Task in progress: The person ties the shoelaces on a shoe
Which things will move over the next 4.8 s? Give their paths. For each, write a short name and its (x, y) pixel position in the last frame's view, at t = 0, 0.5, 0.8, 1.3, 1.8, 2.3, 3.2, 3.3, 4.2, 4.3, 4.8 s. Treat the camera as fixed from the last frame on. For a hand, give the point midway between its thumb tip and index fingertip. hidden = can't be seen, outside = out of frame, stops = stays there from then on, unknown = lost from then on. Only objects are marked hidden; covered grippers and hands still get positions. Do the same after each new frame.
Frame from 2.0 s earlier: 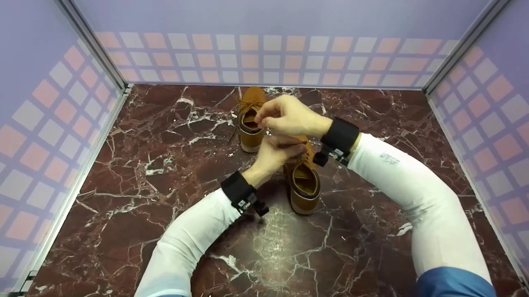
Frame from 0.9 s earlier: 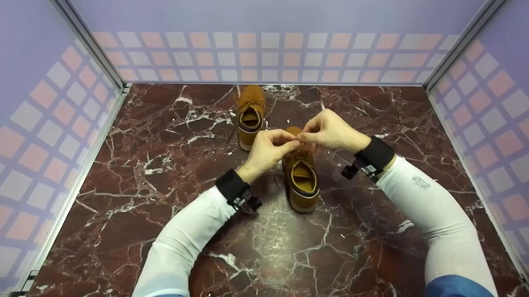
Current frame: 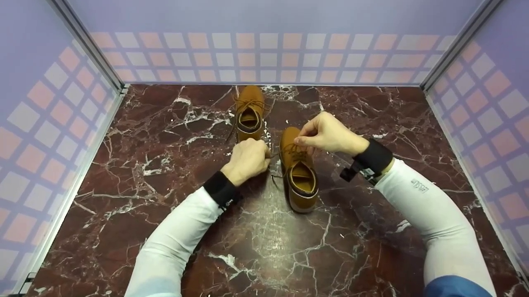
tan lace-up shoe: (299, 170) (299, 171) (299, 171) (300, 171) (301, 179) (302, 183) (302, 172) stops
left hand: (265, 157) (274, 148) (279, 143) (289, 137) (315, 150) (326, 151) (295, 152) (293, 147) (292, 150) (291, 151) (294, 147)
right hand: (294, 139) (293, 140) (294, 140) (295, 138) (294, 137) (297, 136) (295, 138) (294, 138) (305, 162) (306, 158) (313, 146)

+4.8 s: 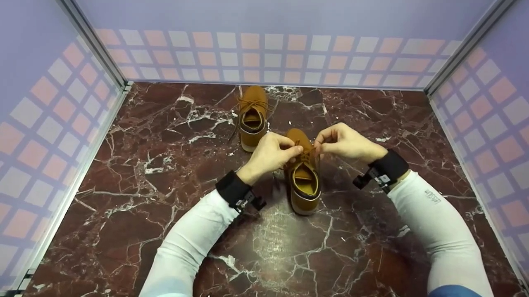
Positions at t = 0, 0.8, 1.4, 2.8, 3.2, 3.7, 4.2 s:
left hand: (297, 149) (299, 146) (300, 146) (298, 156) (284, 159) (280, 163) (277, 149)
right hand: (316, 148) (302, 154) (301, 154) (314, 145) (320, 151) (323, 158) (328, 145)

